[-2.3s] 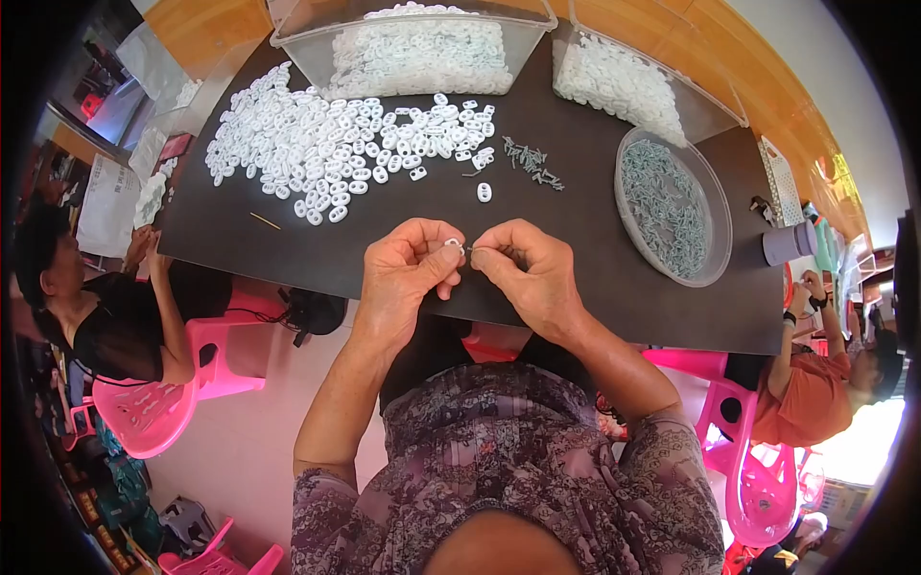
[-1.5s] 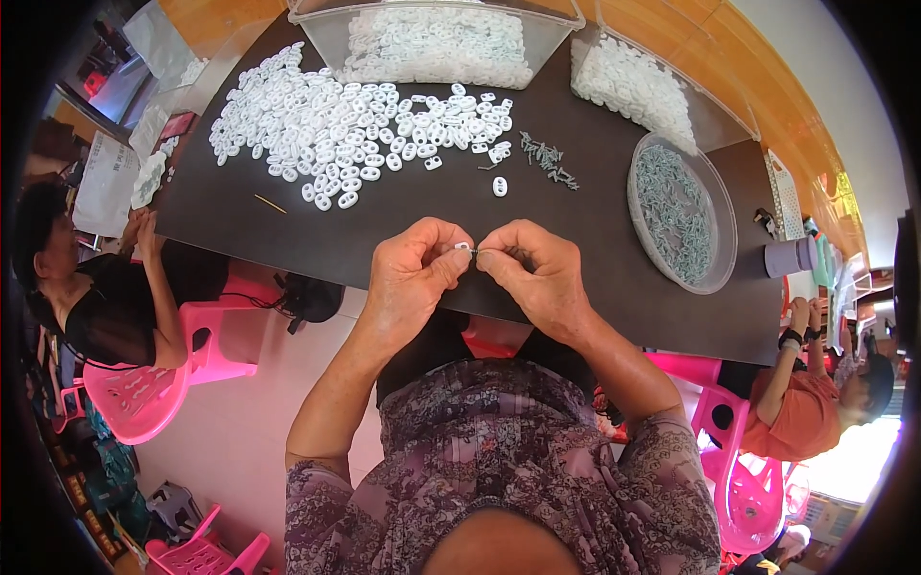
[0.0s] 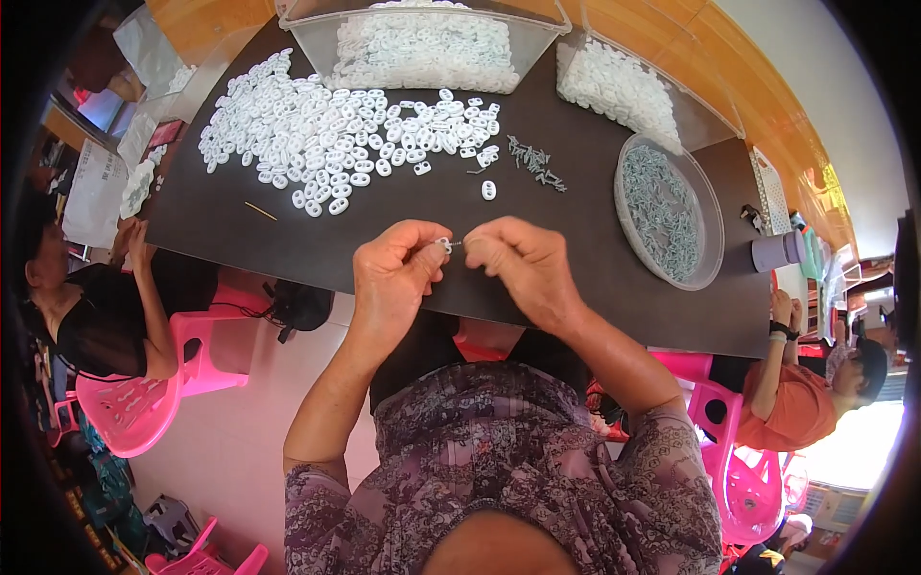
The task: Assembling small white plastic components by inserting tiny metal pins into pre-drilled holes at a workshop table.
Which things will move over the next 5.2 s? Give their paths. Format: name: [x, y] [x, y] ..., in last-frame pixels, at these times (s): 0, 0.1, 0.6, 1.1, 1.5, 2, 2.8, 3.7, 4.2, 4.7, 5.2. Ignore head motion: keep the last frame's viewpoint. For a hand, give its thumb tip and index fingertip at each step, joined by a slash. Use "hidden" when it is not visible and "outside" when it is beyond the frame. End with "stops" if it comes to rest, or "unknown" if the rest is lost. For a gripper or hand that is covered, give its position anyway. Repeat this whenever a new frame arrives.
small white plastic insert: [443, 244] [436, 239] [430, 234] [451, 247] [448, 249] [445, 250] [448, 252] [461, 261] [456, 261] [465, 265] [472, 272]
white oval two-hole shell: [488, 190] [488, 190] [485, 197] [477, 232] [468, 235] [462, 238] [455, 244] [459, 251] [450, 250] [466, 254] [468, 264]
tiny gray metal pin: [456, 243] [447, 236] [441, 231] [462, 243] [458, 243] [454, 245] hidden hidden hidden hidden hidden
left hand: [444, 245]/[448, 239] [435, 238]/[441, 232] [430, 233]/[436, 228] [451, 249]/[455, 234] [450, 251]/[453, 239] [449, 253]/[449, 241] [449, 254]/[447, 230] [457, 258]/[462, 235] [445, 253]/[448, 233] [451, 259]/[458, 238] [458, 270]/[463, 250]
right hand: [472, 250]/[468, 253] [504, 208]/[505, 204] [487, 198]/[492, 191] [486, 225]/[480, 216] [477, 229]/[472, 220] [472, 232]/[466, 223] [470, 240]/[460, 234] [471, 246]/[464, 239] [466, 266]/[459, 243] [474, 269]/[475, 241] [472, 278]/[475, 249]

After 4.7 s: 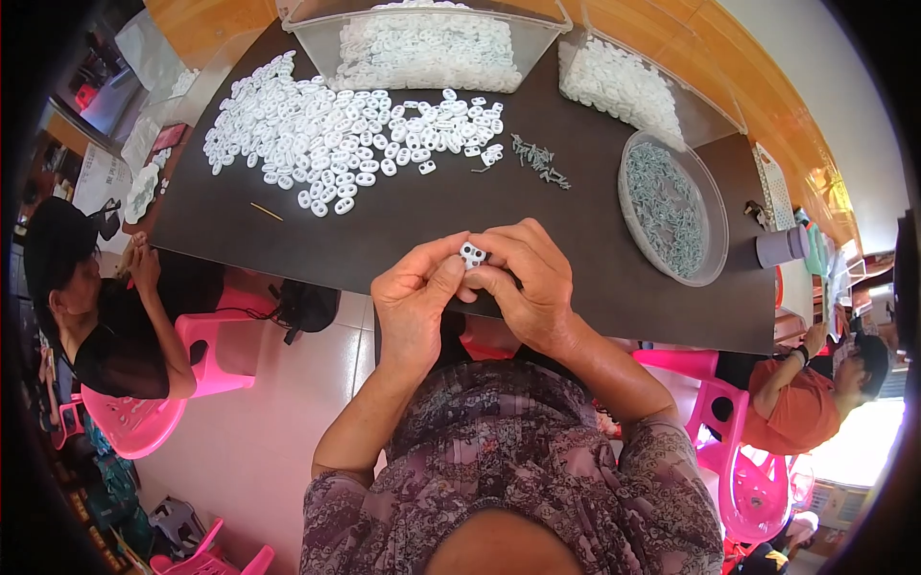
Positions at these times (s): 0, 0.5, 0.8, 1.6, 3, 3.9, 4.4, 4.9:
small white plastic insert: [471, 263] [478, 270] [476, 268] [479, 272] [484, 278] [481, 283] stops
white oval two-hole shell: [472, 253] [474, 262] [481, 258] [484, 262] [482, 267] [477, 273] stops
left hand: [457, 257]/[464, 236] [464, 268]/[469, 248] [464, 259]/[470, 244] [475, 277]/[475, 245] [479, 279]/[475, 250] [469, 279]/[470, 254] [466, 280]/[469, 260] [462, 280]/[464, 262]
right hand: [480, 267]/[480, 240] [478, 276]/[481, 248] [485, 272]/[488, 244] [491, 279]/[489, 247] [500, 273]/[489, 249] [483, 292]/[485, 254] [483, 287]/[483, 258] [479, 293]/[481, 261]

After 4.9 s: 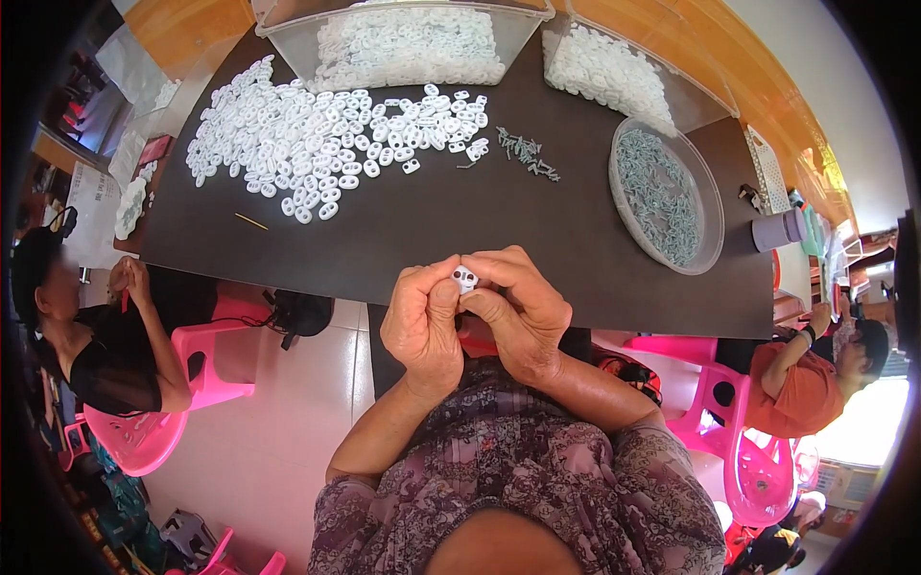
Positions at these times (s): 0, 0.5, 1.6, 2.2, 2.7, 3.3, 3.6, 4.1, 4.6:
small white plastic insert: [466, 286] [465, 289] [464, 295] [459, 301] [461, 303] [464, 291] [461, 292] [505, 269] [679, 178]
white oval two-hole shell: [465, 276] [463, 279] [464, 284] [457, 290] [461, 294] [462, 287] [460, 284] [505, 266] [679, 175]
left hand: [451, 282]/[453, 262] [447, 282]/[453, 267] [447, 289]/[454, 271] [446, 299]/[448, 278] [449, 303]/[449, 285] [450, 292]/[455, 278] [444, 287]/[449, 269] [467, 276]/[463, 245] [416, 190]/[418, 174]
right hand: [470, 293]/[470, 261] [464, 295]/[471, 263] [463, 301]/[474, 265] [455, 312]/[468, 272] [457, 308]/[467, 274] [462, 293]/[469, 270] [461, 296]/[467, 265] [529, 268]/[533, 254] [687, 185]/[688, 171]

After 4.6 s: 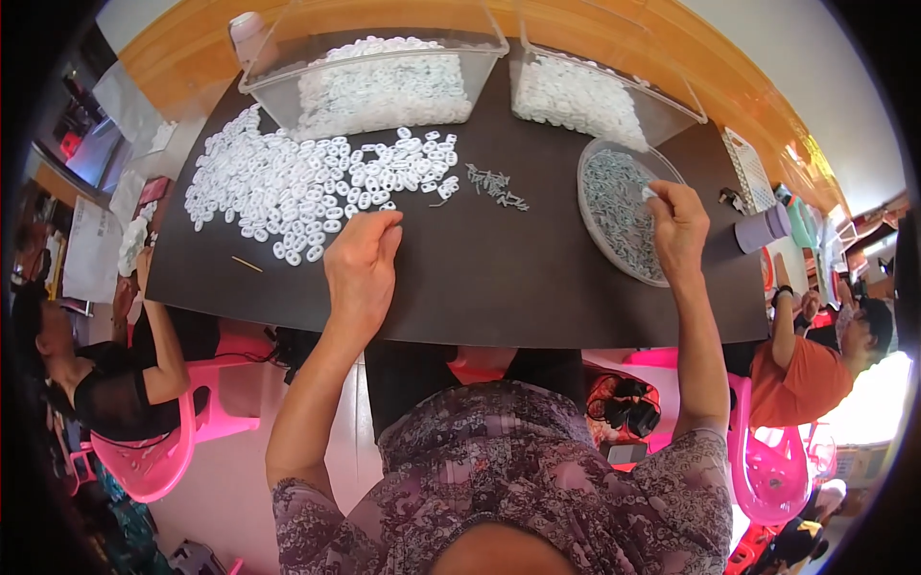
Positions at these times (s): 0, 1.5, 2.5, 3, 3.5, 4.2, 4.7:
small white plastic insert: hidden hidden hidden hidden [434, 245] [426, 269] [423, 273]
tiny gray metal pin: hidden [453, 222] [485, 231] [480, 233] [454, 248] [432, 265] hidden
tiny gray metal pin: [435, 206] [445, 223] [448, 209] stops
left hand: [393, 230]/[393, 216] [433, 224]/[427, 221] [432, 196]/[441, 190] [421, 175]/[426, 165] [432, 243]/[436, 242] [424, 266]/[429, 264] [424, 277]/[429, 275]
right hand: [658, 200]/[657, 185] [461, 231]/[459, 218] [494, 230]/[494, 229] [489, 231]/[489, 232] [467, 246]/[462, 240] [445, 265]/[438, 264] [440, 272]/[440, 274]

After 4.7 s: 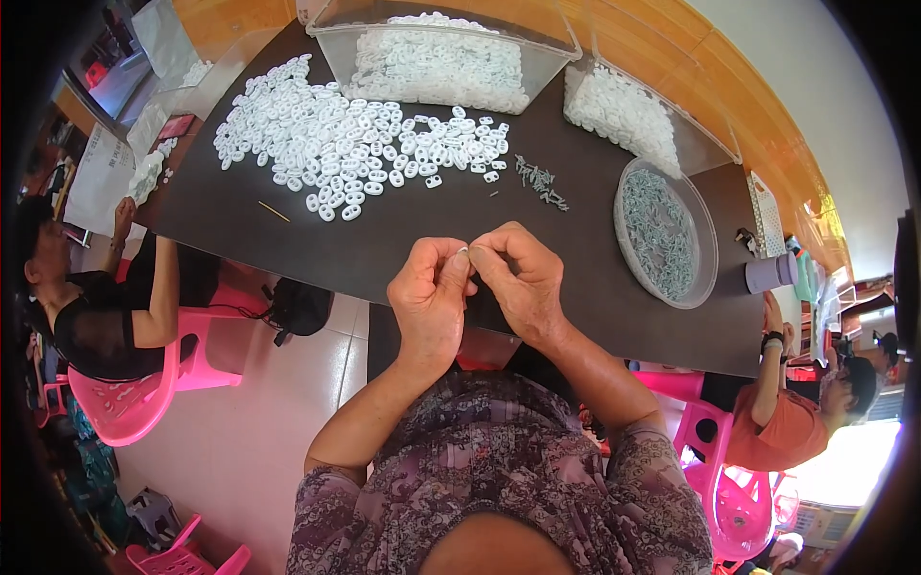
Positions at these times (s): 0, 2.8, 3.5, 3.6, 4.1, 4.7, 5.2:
small white plastic insert: [463, 250] [459, 257] [452, 261] [452, 261] [455, 264] [454, 268] [451, 275]
white oval two-hole shell: hidden [477, 234] [460, 243] [459, 249] [453, 256] [453, 258] [451, 264]
left hand: [464, 254]/[469, 253] [462, 259]/[459, 236] [455, 262]/[451, 235] [455, 263]/[450, 235] [449, 265]/[447, 236] [441, 266]/[444, 242] [442, 276]/[440, 247]
right hand: [479, 252]/[479, 254] [486, 232]/[478, 226] [471, 245]/[464, 236] [471, 247]/[463, 238] [469, 260]/[459, 245] [465, 273]/[458, 246] [461, 281]/[453, 251]

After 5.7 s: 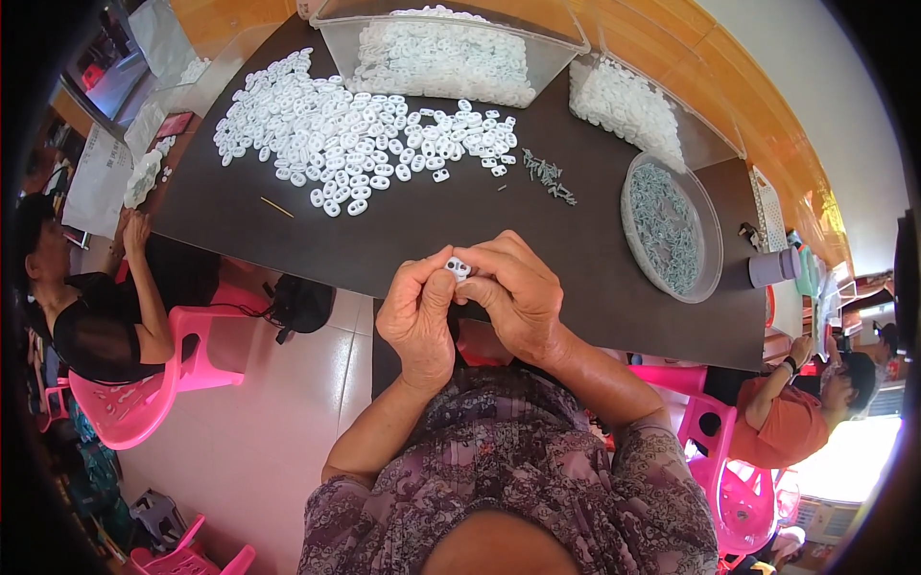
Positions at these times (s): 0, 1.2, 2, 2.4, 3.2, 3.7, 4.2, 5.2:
left hand: [445, 274]/[446, 250] [443, 282]/[440, 253] [441, 286]/[436, 256] [439, 281]/[434, 253] [436, 281]/[432, 254] [432, 282]/[432, 257] [439, 283]/[440, 264] [438, 288]/[440, 270]

